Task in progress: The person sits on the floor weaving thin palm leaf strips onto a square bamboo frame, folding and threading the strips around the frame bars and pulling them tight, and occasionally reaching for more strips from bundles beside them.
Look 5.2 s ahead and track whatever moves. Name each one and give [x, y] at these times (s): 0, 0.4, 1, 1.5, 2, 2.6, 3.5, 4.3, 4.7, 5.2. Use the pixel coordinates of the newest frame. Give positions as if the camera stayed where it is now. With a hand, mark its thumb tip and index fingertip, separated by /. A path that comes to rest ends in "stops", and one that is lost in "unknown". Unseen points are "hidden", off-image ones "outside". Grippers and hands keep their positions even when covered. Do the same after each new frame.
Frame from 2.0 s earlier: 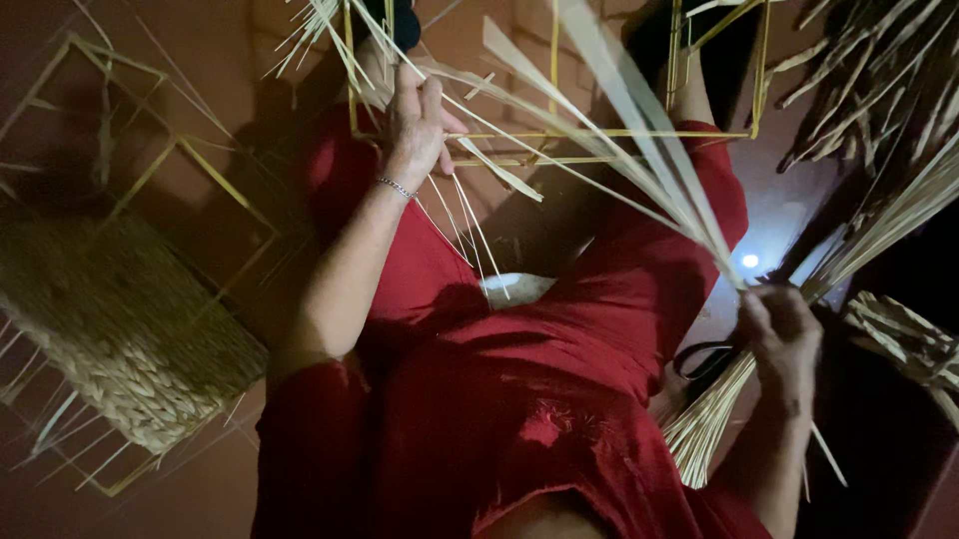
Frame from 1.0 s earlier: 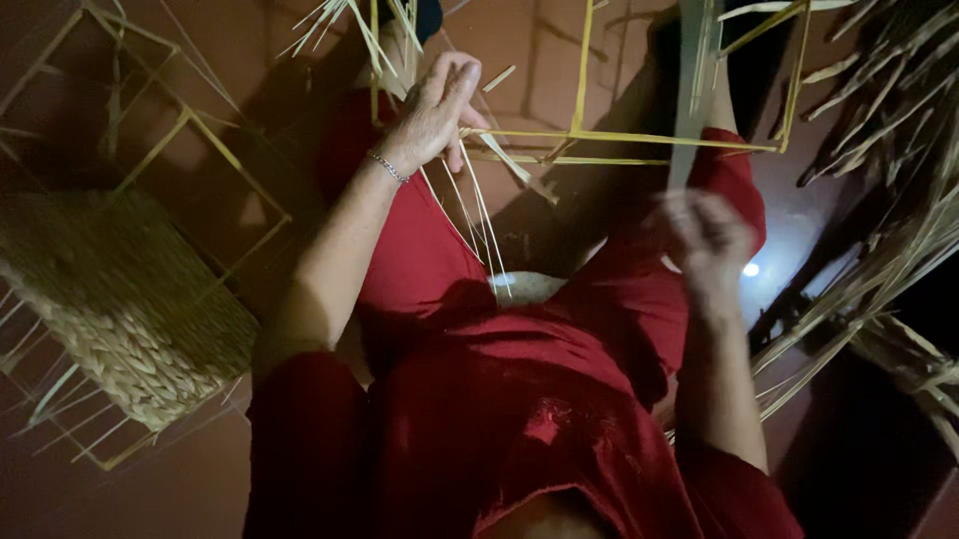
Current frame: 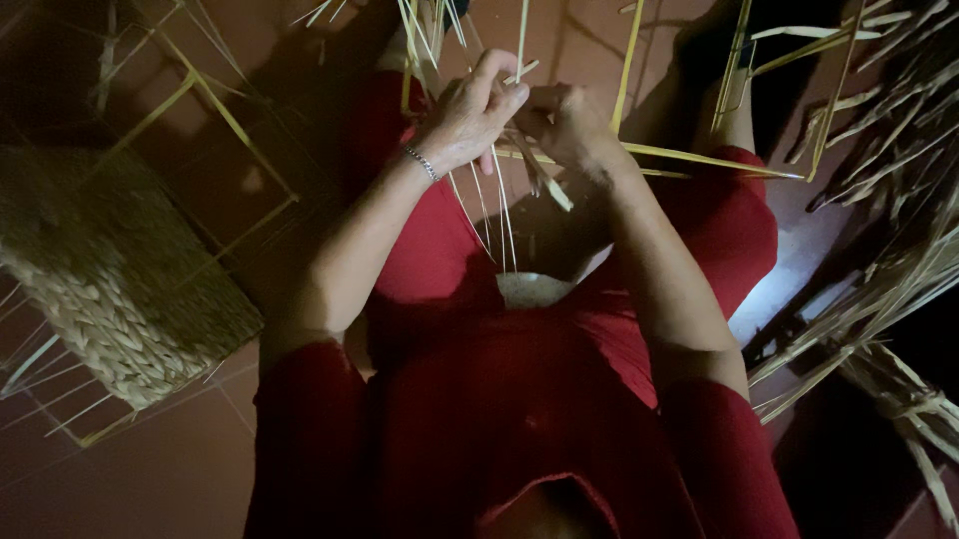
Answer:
yellow square frame: [620, 97] [617, 103] [610, 136] [606, 135] [612, 121] [607, 116] [611, 115] [618, 112] stops
thin pale strip: [521, 52] [510, 66] [510, 119] [501, 125] [501, 99] [497, 85] [504, 89] [497, 84] [509, 80] [523, 86]
flat wide palm leaf strip: [547, 180] [530, 165] [519, 165] [519, 166] [521, 162] [535, 139] [503, 164] [510, 153] [507, 156] [526, 160]
left hand: [521, 94]/[513, 81] [510, 92]/[499, 101] [510, 124]/[507, 136] [487, 94]/[488, 114] [504, 99]/[500, 106] [516, 132]/[513, 119] [509, 135]/[505, 136] [508, 119]/[510, 130] [513, 131]/[516, 128] [511, 145]/[522, 123]
right hand: [527, 121]/[524, 113] [548, 156]/[546, 148] [520, 188]/[515, 171] [509, 191]/[509, 187] [532, 187]/[538, 183] [543, 106]/[559, 88] [511, 184]/[527, 164] [504, 169]/[502, 175] [502, 178]/[507, 170] [522, 182]/[536, 164]

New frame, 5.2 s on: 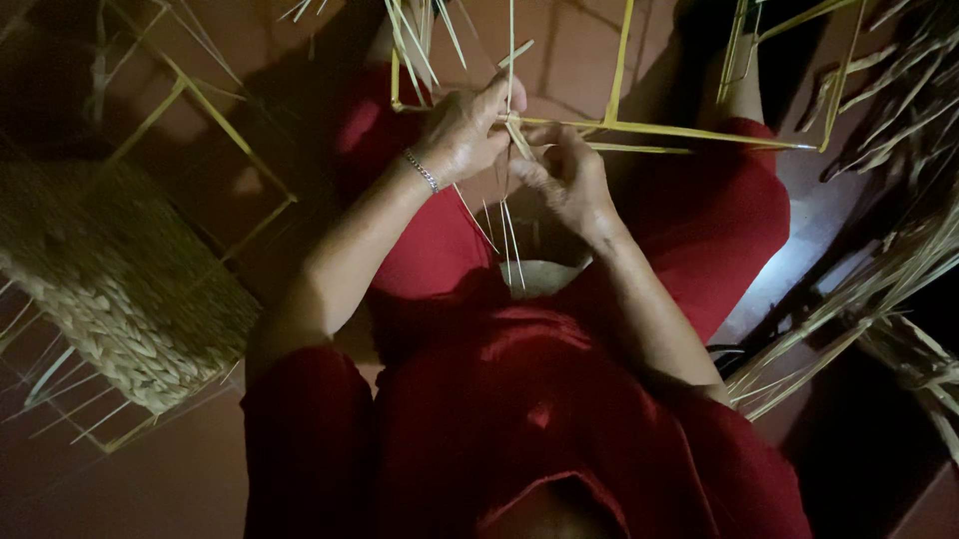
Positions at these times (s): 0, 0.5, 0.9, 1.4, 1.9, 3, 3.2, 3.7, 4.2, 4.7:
yellow square frame: [616, 78] [614, 77] [622, 68] [620, 76] [618, 73] [614, 76] [615, 75] [618, 68] [562, 90] [543, 80]
small tied bundle of thin strips: [862, 322] [862, 322] [862, 322] [862, 322] [862, 322] [862, 322] [862, 322] [862, 322] [862, 322] [832, 367]
thin pale strip: [511, 63] [501, 56] [488, 56] [530, 55] [505, 53] [499, 51] [501, 50] [501, 50] [443, 78] [413, 72]
flat wide palm leaf strip: [518, 141] [510, 141] [537, 115] [539, 136] [534, 131] [533, 133] [534, 133] [541, 135] [509, 187] [488, 181]
left hand: [503, 127]/[513, 102] [513, 121]/[513, 104] [515, 118]/[518, 98] [517, 121]/[524, 126] [520, 124]/[524, 83] [504, 109]/[510, 88] [401, 103]/[400, 86] [511, 119]/[538, 93] [480, 144]/[497, 141] [470, 135]/[474, 133]
right hand: [515, 164]/[529, 144] [497, 168]/[504, 155] [544, 88]/[565, 81] [555, 133]/[567, 142] [551, 151]/[550, 134] [532, 142]/[539, 136] [540, 144]/[541, 134] [538, 164]/[543, 162] [717, 214]/[714, 219] [811, 355]/[820, 359]

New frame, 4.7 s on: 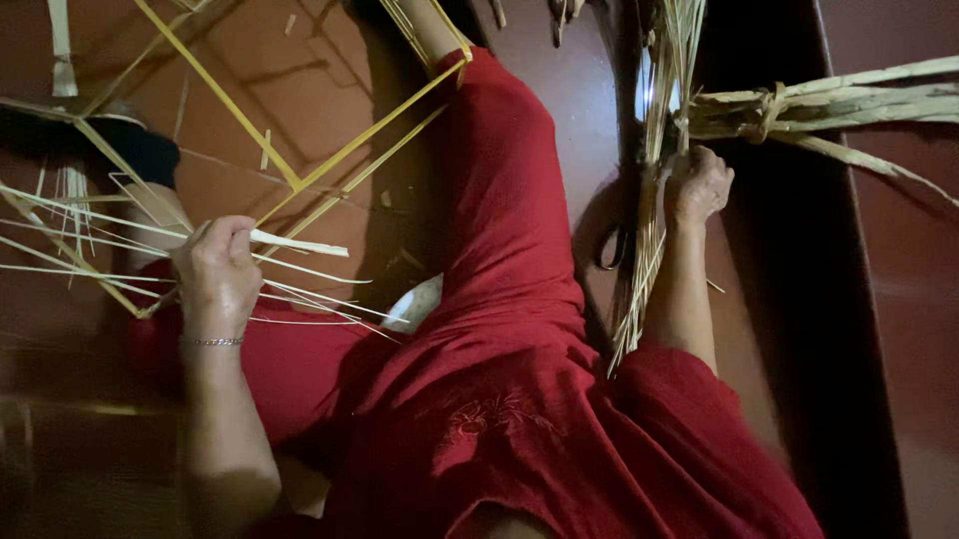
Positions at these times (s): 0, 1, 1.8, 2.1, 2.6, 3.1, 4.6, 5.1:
yellow square frame: [255, 135] [275, 93] [290, 102] [290, 108] [293, 117] [294, 104] [312, 124] [314, 122]
small tied bundle of thin strips: [682, 142] [396, 201] [508, 143] [706, 108] [720, 124] stops
thin pale strip: hidden hidden [283, 167] [325, 165] [280, 178] hidden [247, 167] [247, 168]
flat wide palm leaf strip: [297, 244] [318, 198] [312, 197] [316, 202] [317, 207] [317, 203] [297, 197] [295, 197]
left hand: [242, 225]/[244, 220] [274, 168]/[275, 177] [212, 164]/[234, 164] [202, 170]/[223, 168] [203, 168]/[210, 154] [261, 183]/[249, 174] [253, 164]/[260, 179] [264, 169]/[270, 180]
right hand: [684, 141]/[692, 138] [450, 201]/[449, 197] [561, 161]/[560, 162] [720, 136]/[720, 139] [520, 180]/[506, 168] outside [327, 201]/[311, 196] [325, 206]/[312, 199]

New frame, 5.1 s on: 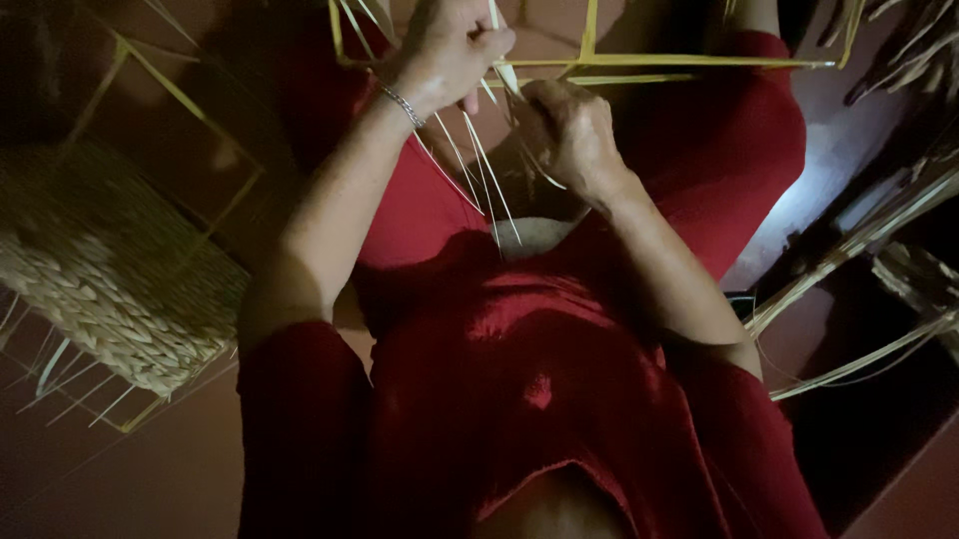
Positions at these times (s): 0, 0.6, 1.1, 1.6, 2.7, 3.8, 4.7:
yellow square frame: [590, 25] outside outside [584, 3] [587, 0] outside outside
thin pale strip: [493, 18] outside outside outside outside outside outside
flat wide palm leaf strip: [509, 81] [518, 56] outside [509, 93] [504, 88] [504, 83] [533, 50]
left hand: [507, 33]/[502, 46] [502, 21]/[497, 33] [505, 45]/[514, 35] [505, 53]/[496, 55] [499, 57]/[505, 56] [504, 50]/[493, 49] [495, 65]/outside
right hand: [527, 110]/[524, 96] [540, 47]/[538, 34] [569, 55]/[557, 42] [489, 110]/[512, 108] [502, 108]/[522, 98] [491, 125]/[483, 100] [550, 36]/[564, 30]

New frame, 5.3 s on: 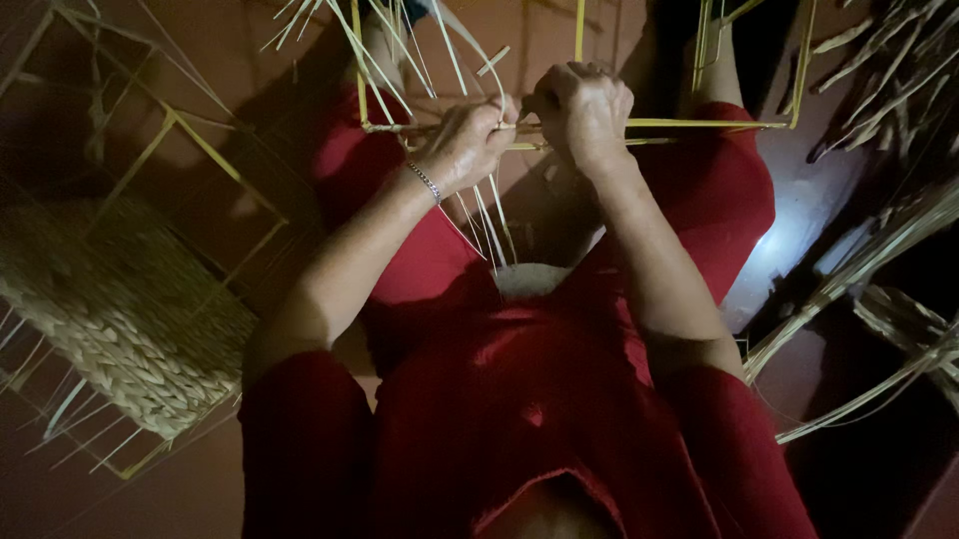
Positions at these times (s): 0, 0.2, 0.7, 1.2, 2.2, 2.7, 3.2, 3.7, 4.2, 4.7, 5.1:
yellow square frame: [578, 67] [577, 72] [572, 78] [579, 67] [579, 68] [577, 54] [575, 52] [567, 69] [548, 78] [512, 42] [518, 38]
small tied bundle of thin strips: [922, 362] [922, 362] [922, 362] [922, 362] [922, 362] [922, 362] [922, 362] [922, 362] [922, 362] [922, 362] [933, 409]
thin pale strip: [487, 63] [519, 67] [495, 65] [507, 67] [463, 61] [463, 61] [463, 61] [463, 61] [444, 65] [414, 79] [415, 72]
flat wide palm leaf strip: [527, 123] [540, 142] [529, 144] [529, 123] [527, 127] [520, 117] [514, 117] [515, 129] [508, 159] [466, 156] [467, 157]
left hand: [509, 126]/[506, 132] [508, 130]/[506, 141] [502, 123]/[508, 132] [505, 134]/[512, 117] [363, 141]/[367, 124] [478, 154]/[471, 152] [462, 141]/[456, 146] [457, 156]/[454, 150] [499, 129]/[496, 147] [457, 142]/[458, 140] [462, 141]/[472, 128]
right hand: [540, 80]/[545, 78] [551, 110]/[561, 100] [532, 155]/[540, 143] [542, 95]/[544, 93] [527, 132]/[528, 147] [508, 115]/[515, 122] [500, 114]/[507, 122] [505, 126]/[507, 140] [496, 151]/[493, 145] [734, 233]/[748, 233] [886, 374]/[917, 395]

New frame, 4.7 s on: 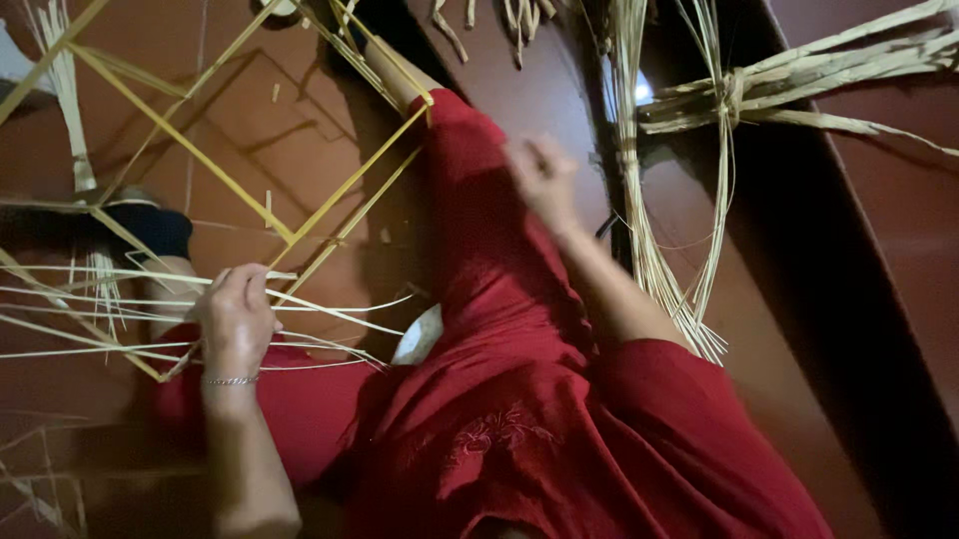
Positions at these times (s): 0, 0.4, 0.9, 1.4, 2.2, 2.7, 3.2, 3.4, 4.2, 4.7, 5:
yellow square frame: [225, 180] [223, 174] [225, 171] [276, 149] [284, 171] [222, 190] [213, 195] [213, 187] [303, 163] stops
small tied bundle of thin strips: [727, 127] [725, 129] [627, 137] [424, 220] [625, 159] [850, 179] [650, 107] stops
thin pale strip: hidden hidden hidden hidden [345, 217] [336, 289] [332, 306] [369, 151] [225, 152] [240, 174] [244, 192]
flat wide palm leaf strip: [280, 275] [280, 276] [289, 265] hidden hidden [271, 284] [259, 287] [266, 284] hidden hidden hidden
left hand: [260, 275]/[264, 271] [261, 271]/[262, 255] [276, 264]/[281, 254] [288, 209]/[296, 219] [240, 226]/[247, 224] [204, 270]/[212, 269] [193, 277]/[196, 268] [206, 275]/[210, 268] [287, 242]/[263, 218] [275, 223]/[242, 193] [268, 211]/[268, 203]
right hand: [505, 144]/[516, 133] [717, 123]/[749, 117] [625, 135]/[626, 134] [460, 221]/[464, 214] [658, 168]/[657, 175] [854, 158]/[857, 125] [465, 335]/[457, 323] [500, 253]/[495, 244] [236, 143]/[222, 136] [289, 201]/[274, 180] [299, 209]/[260, 181]

